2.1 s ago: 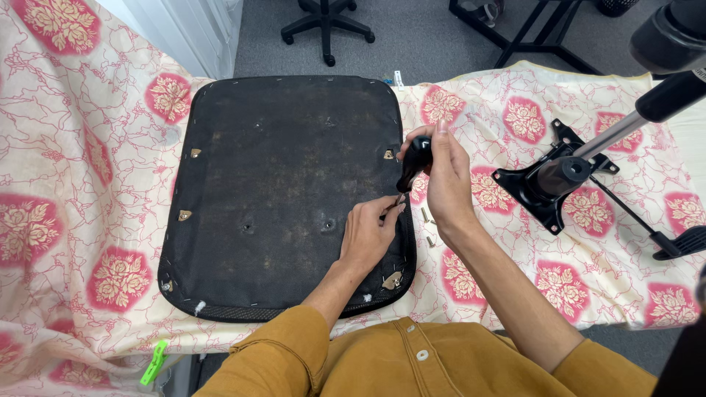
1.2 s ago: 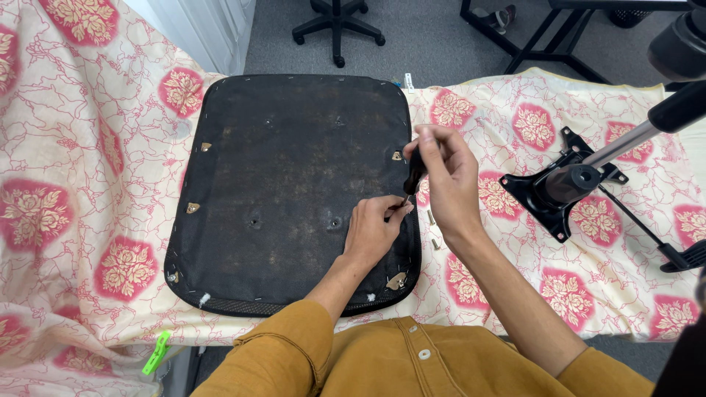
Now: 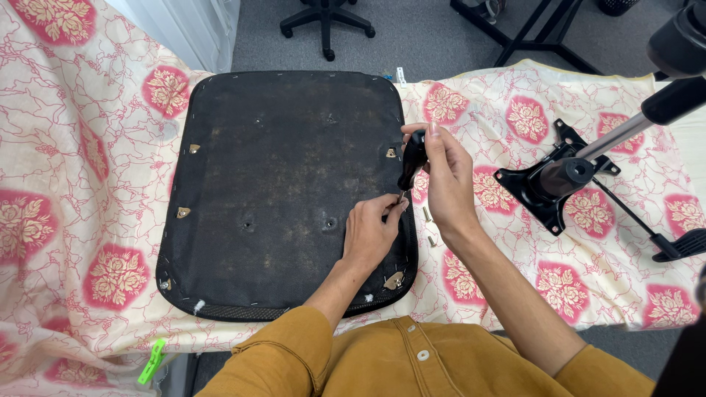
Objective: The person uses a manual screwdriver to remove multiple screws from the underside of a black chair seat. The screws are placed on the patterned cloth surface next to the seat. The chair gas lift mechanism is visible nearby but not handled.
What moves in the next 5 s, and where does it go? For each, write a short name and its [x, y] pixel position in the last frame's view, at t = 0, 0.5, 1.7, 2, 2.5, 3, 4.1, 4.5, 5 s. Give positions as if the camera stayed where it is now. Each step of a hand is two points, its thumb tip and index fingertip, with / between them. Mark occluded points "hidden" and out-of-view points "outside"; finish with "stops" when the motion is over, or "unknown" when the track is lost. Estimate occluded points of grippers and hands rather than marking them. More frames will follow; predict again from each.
right hand: [433, 127]/[402, 133] [427, 131]/[396, 137] [421, 138]/[413, 135] [427, 138]/[402, 132] [427, 135]/[404, 127] [423, 131]/[411, 124] [432, 132]/[403, 127] [438, 128]/[405, 134] [421, 131]/[402, 135]

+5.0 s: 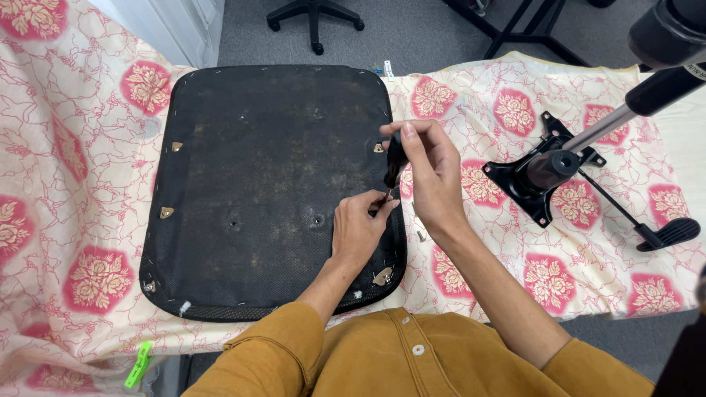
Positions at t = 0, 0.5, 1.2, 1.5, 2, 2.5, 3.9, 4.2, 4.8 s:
right hand: [409, 127]/[391, 131] [415, 123]/[389, 138] [412, 125]/[377, 133] [400, 131]/[388, 133] [410, 125]/[387, 138] [417, 125]/[391, 132] [418, 128]/[389, 137] [399, 134]/[389, 121] [415, 133]/[396, 126]

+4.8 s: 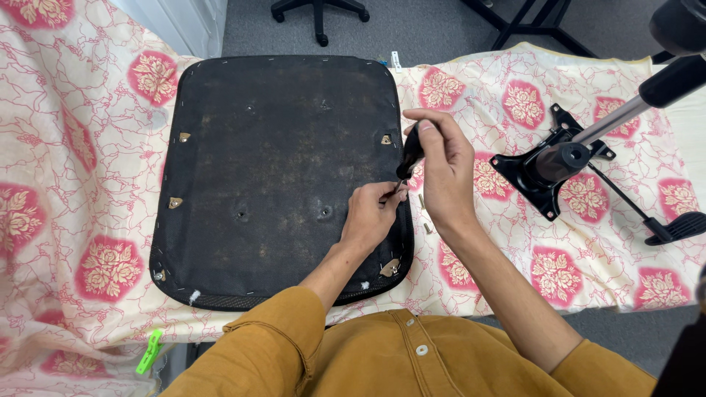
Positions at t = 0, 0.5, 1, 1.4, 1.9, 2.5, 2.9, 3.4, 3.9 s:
right hand: [426, 124]/[406, 117] [438, 117]/[416, 138] [428, 110]/[414, 132] [424, 113]/[397, 131] [429, 115]/[400, 137] [453, 108]/[412, 130] [422, 118]/[402, 117] [431, 117]/[402, 115] [429, 121]/[395, 123]

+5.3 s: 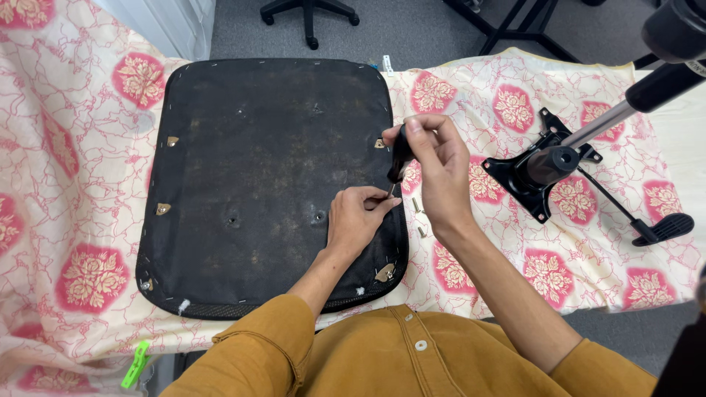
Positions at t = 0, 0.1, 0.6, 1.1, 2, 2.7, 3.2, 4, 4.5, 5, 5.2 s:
black-handled screwdriver: [398, 161] [398, 161] [401, 160] [403, 160] [402, 164] [401, 159] [400, 164] [404, 165] [414, 175] [416, 166] [415, 162]
right hand: [415, 123]/[404, 123] [420, 120]/[403, 120] [424, 115]/[403, 121] [435, 114]/[406, 124] [420, 115]/[394, 135] [426, 110]/[393, 128] [428, 116]/[392, 138] [432, 113]/[391, 136] [446, 110]/[404, 177] [443, 104]/[421, 139] [444, 112]/[417, 135]

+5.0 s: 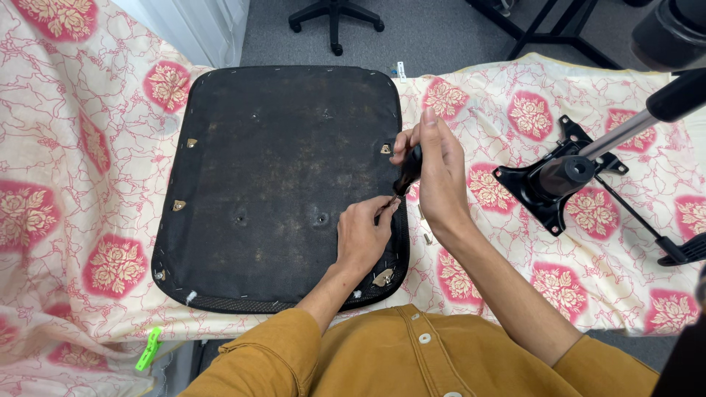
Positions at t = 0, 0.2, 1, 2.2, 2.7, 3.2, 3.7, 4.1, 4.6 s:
black-handled screwdriver: [407, 173] [406, 170] [397, 167] [400, 164] [400, 163] [398, 164] [395, 163] [395, 176] [406, 179]
left hand: [394, 204]/[394, 199] [394, 203]/[394, 199] [394, 203]/[394, 203] [399, 203]/[393, 201] [395, 204]/[396, 202] [396, 201]/[397, 198] [398, 201]/[390, 200] [407, 215]/[392, 216] [396, 227]/[393, 211]
right hand: [434, 114]/[414, 147] [433, 122]/[409, 143] [416, 128]/[395, 128] [420, 126]/[403, 116] [427, 117]/[394, 123] [420, 124]/[386, 133] [421, 121]/[387, 125] [421, 126]/[375, 147] [398, 138]/[398, 149]

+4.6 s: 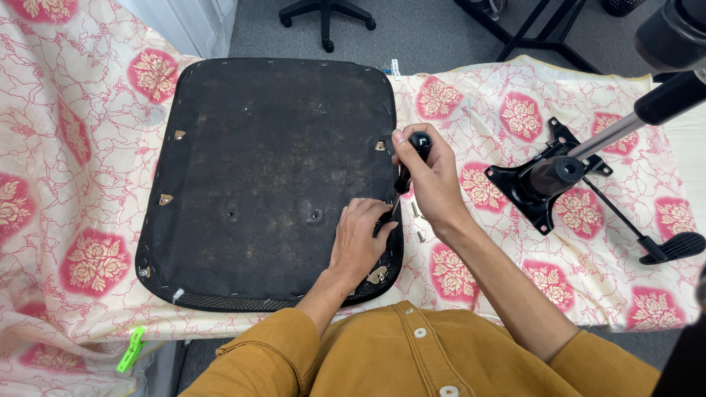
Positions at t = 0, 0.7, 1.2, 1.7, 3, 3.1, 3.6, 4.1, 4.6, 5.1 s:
black-handled screwdriver: [405, 174] [426, 175] [469, 186] [458, 185] [391, 205] [392, 207] [392, 195] [395, 166] [405, 158] [395, 195]
small metal screw: [383, 215] [376, 211] [416, 201] [417, 205] hidden hidden hidden hidden hidden hidden
left hand: [392, 224]/[389, 208] [375, 211]/[376, 205] [411, 195]/[411, 195] [380, 195]/[376, 183] [214, 171]/[168, 165] [194, 172]/[158, 185] [175, 168]/[159, 193] [177, 174]/[145, 187] [378, 229]/[371, 210] [387, 246]/[383, 234]
right hand: [397, 133]/[397, 145] [439, 126]/[434, 134] [493, 133]/[489, 144] [487, 132]/[479, 151] [417, 175]/[411, 192] [415, 175]/[409, 192] [417, 161]/[411, 171] [417, 130]/[410, 144] [420, 93]/[410, 124] [396, 142]/[394, 170]

